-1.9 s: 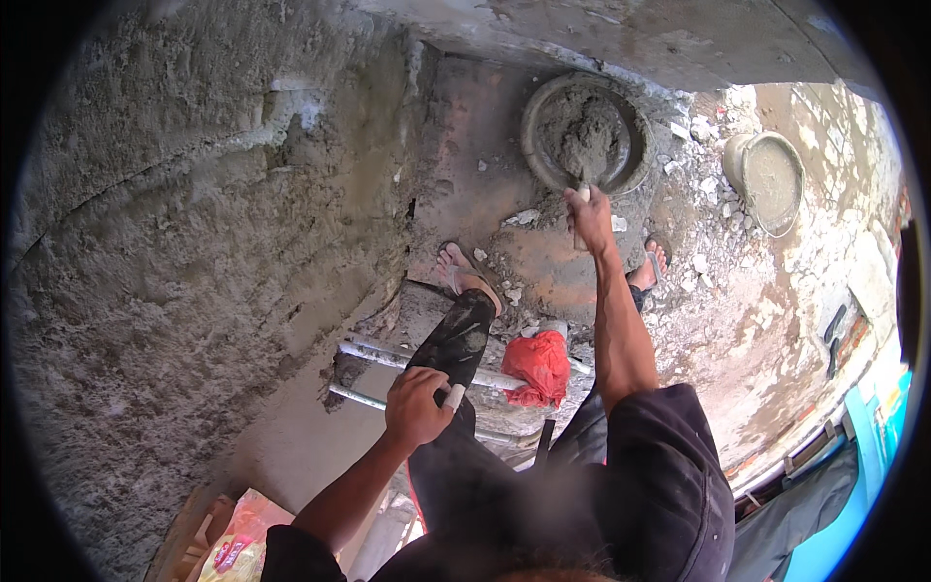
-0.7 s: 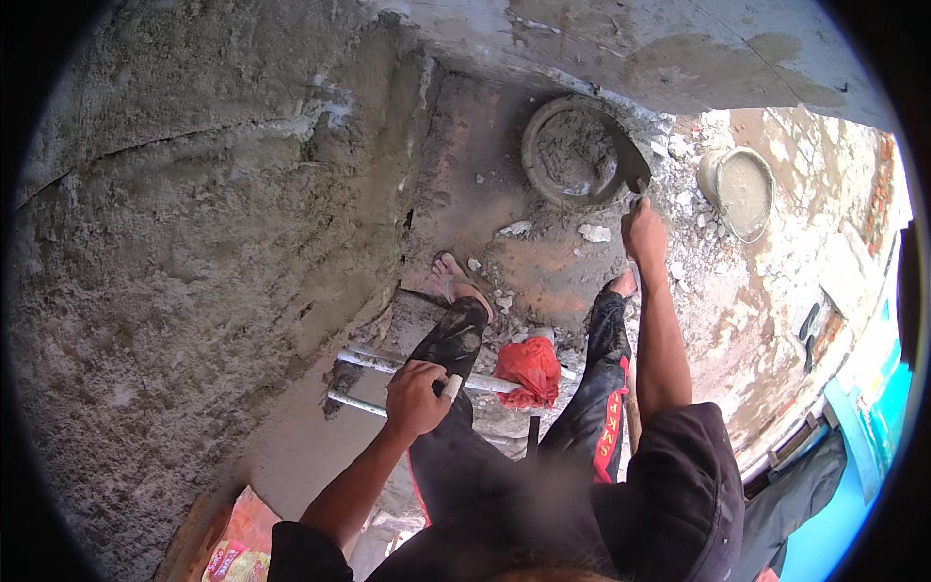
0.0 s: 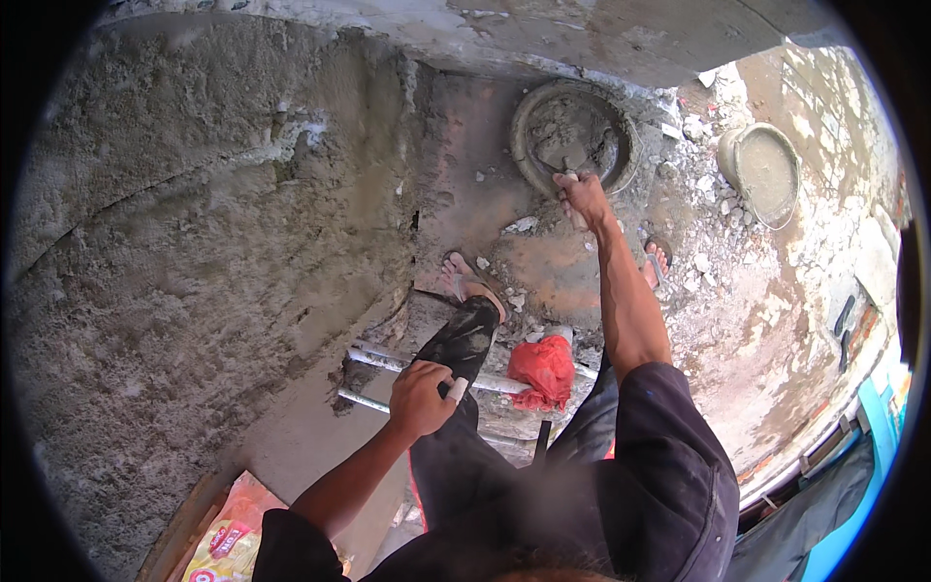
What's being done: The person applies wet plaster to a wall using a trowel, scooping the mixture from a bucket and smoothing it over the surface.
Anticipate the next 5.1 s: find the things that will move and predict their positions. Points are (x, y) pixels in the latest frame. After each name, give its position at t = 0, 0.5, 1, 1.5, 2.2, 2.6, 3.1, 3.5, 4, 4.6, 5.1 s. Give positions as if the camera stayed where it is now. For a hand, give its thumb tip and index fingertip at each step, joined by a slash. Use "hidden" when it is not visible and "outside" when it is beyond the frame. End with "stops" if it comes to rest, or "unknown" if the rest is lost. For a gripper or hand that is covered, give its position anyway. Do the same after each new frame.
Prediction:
pointed trowel with wooden handle: (564, 157) (593, 165) (398, 129) (423, 145) (388, 93) (411, 123) (373, 163) (391, 181) (401, 198) (397, 307) (364, 268)
left hand: (449, 392)/(447, 382) (453, 386)/(448, 379) (443, 378)/(437, 371) (437, 381)/(431, 376) (434, 380)/(425, 374) (436, 387)/(429, 380) (439, 392)/(432, 387) (440, 397)/(433, 393) (449, 399)/(441, 394) (454, 399)/(444, 391) (447, 395)/(441, 381)
right hand: (556, 177)/(562, 188) (574, 200)/(577, 206) (415, 160)/(428, 158) (437, 181)/(444, 175) (396, 101)/(385, 123) (420, 140)/(417, 165) (377, 188)/(388, 197) (398, 197)/(393, 221) (402, 219)/(407, 235) (397, 292)/(395, 320) (362, 276)/(372, 291)

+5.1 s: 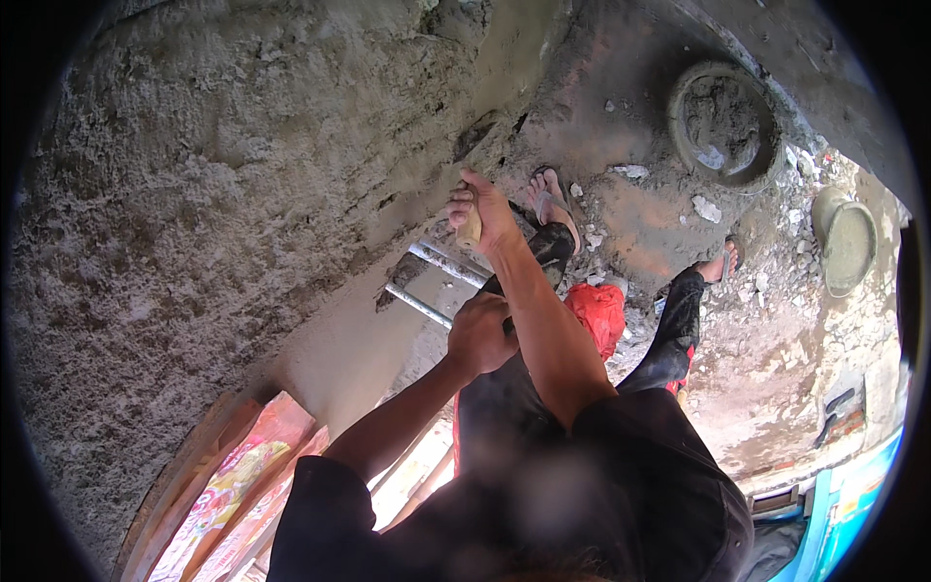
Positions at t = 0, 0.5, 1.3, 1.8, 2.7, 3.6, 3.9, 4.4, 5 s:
pointed trowel with wooden handle: (468, 157) (457, 178) (731, 157) (701, 142) (483, 9) (718, 153) (756, 179) (484, 31) (559, 9)
left hand: (520, 326)/(517, 308) (524, 328)/(521, 310) (531, 316)/(517, 315) (521, 329)/(520, 316) (524, 298)/(514, 295) (521, 311)/(521, 301) (519, 302)/(521, 290) (518, 297)/(511, 286) (518, 307)/(517, 295)
right hand: (463, 165)/(470, 185) (448, 214)/(458, 228) (715, 174)/(718, 181) (679, 178)/(677, 187) (496, 54)/(520, 50) (694, 187)/(693, 193) (717, 207)/(714, 212) (481, 71)/(505, 73) (562, 24)/(548, 33)

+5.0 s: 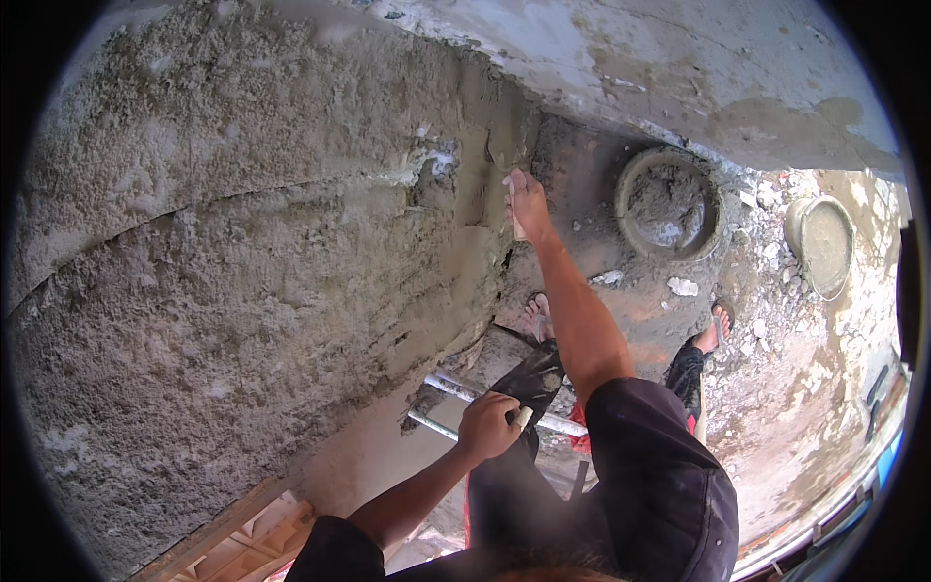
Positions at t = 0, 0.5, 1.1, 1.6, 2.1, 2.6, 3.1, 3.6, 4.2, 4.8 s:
pointed trowel with wooden handle: (508, 157) (469, 134) (318, 173) (696, 191) (642, 211) (665, 220) (784, 300) (546, 296) (395, 253) (386, 164)
right hand: (512, 170)/(505, 180) (468, 151)/(452, 180) (361, 214)/(374, 234) (706, 217)/(707, 222) (631, 222)/(637, 229) (651, 254)/(654, 264) (705, 284)/(697, 288) (515, 342)/(530, 338) (396, 288)/(401, 292) (411, 198)/(414, 200)

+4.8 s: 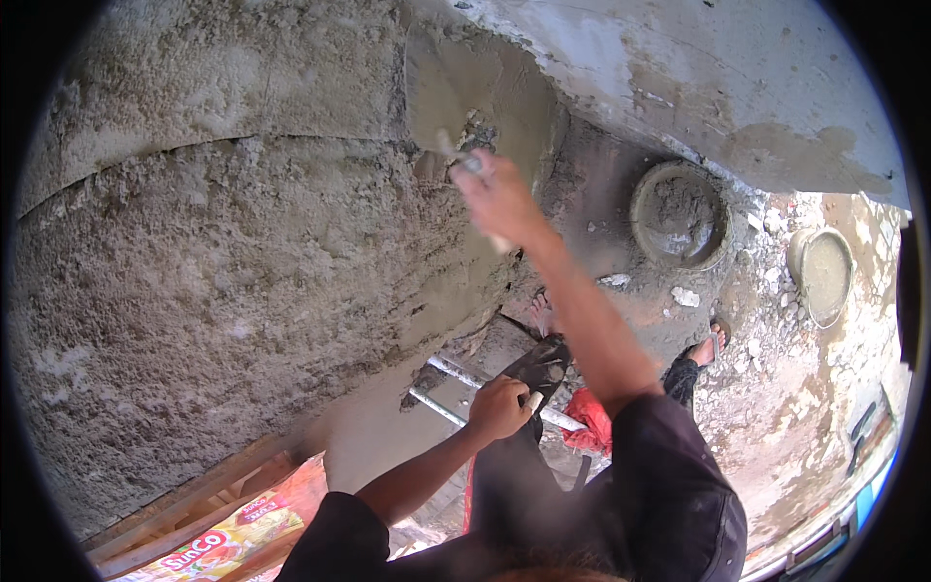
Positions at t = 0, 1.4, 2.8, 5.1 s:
pointed trowel with wooden handle: (444, 134) (714, 229) (787, 312) (717, 243)
right hand: (463, 169)/(464, 173) (707, 260)/(712, 257) (723, 273)/(720, 272) (720, 268)/(725, 268)

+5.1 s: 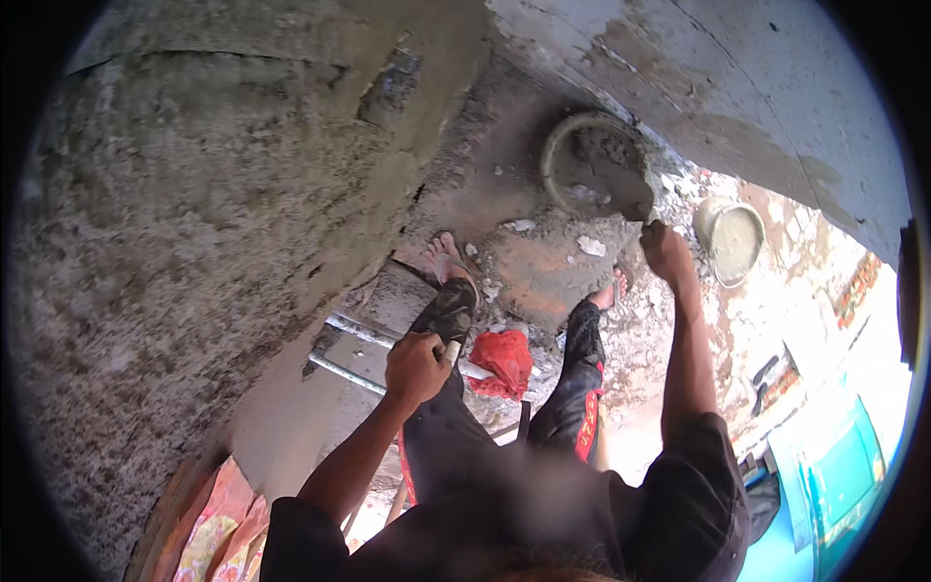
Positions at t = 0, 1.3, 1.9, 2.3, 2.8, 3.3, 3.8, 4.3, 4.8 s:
pointed trowel with wooden handle: (634, 201) (570, 228) (593, 231) (660, 242) (330, 314) (444, 75) (397, 43) (376, 73) (660, 256)
gray bucket of thick plaster: (594, 166) (583, 190) (554, 181) stops
left hand: (451, 351)/(438, 350) (546, 161)/(540, 174) (474, 190)/(489, 197) (447, 370)/(417, 344) (443, 347)/(414, 326) (451, 347)/(421, 325) (442, 353)/(419, 325) (449, 341)/(419, 318) (487, 282)/(455, 255)
right hand: (636, 225)/(639, 225) (566, 256)/(570, 261) (581, 261)/(583, 266) (605, 275)/(600, 273) (334, 325)/(346, 312) (433, 96)/(434, 103) (413, 71)/(432, 69) (357, 111)/(362, 123) (654, 311)/(665, 313)

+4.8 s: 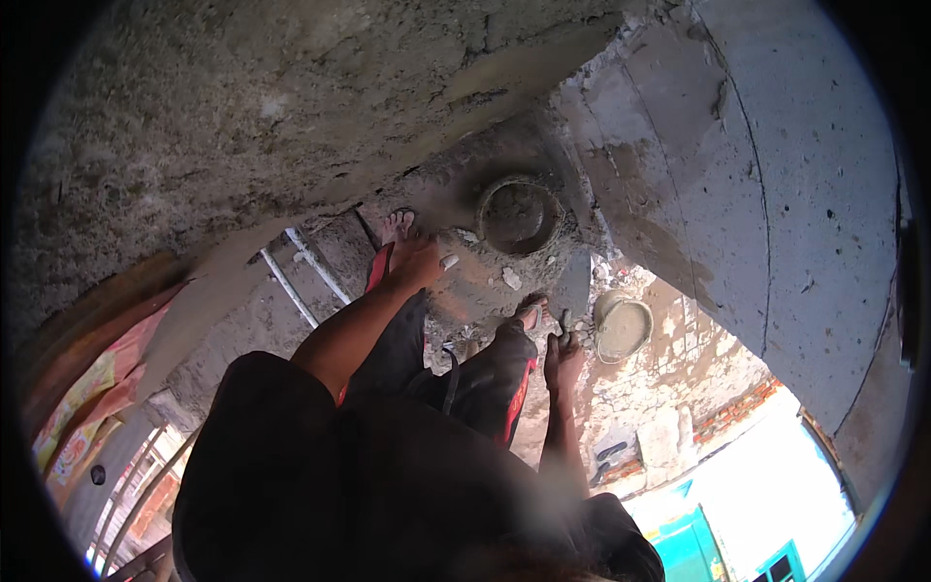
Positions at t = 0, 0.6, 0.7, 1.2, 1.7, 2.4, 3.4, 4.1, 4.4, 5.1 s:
pointed trowel with wooden handle: (573, 297) (635, 407) (637, 418) (652, 331) (527, 375) (520, 435) (523, 440) (509, 337) (498, 409) (477, 466)
gray bucket of thick plaster: (518, 215) (518, 215) (518, 215) (506, 208) (503, 420) (490, 480) (477, 430) (492, 408) (445, 490) (439, 503)
left hand: (443, 256)/(431, 225) (525, 252)/(523, 267) (523, 247)/(524, 263) (491, 228)/(484, 239) (477, 425)/(462, 421) (476, 497)/(457, 489) (463, 456)/(463, 451) (471, 428)/(470, 429) (429, 509)/(416, 499) (425, 521)/(418, 515)
right hand: (553, 331)/(560, 338) (623, 436)/(628, 435) (622, 444)/(627, 445) (656, 369)/(660, 365) (568, 375)/(566, 352) (547, 446)/(545, 417) (561, 433)/(563, 410) (551, 346)/(550, 327) (538, 406)/(529, 380) (505, 474)/(506, 450)

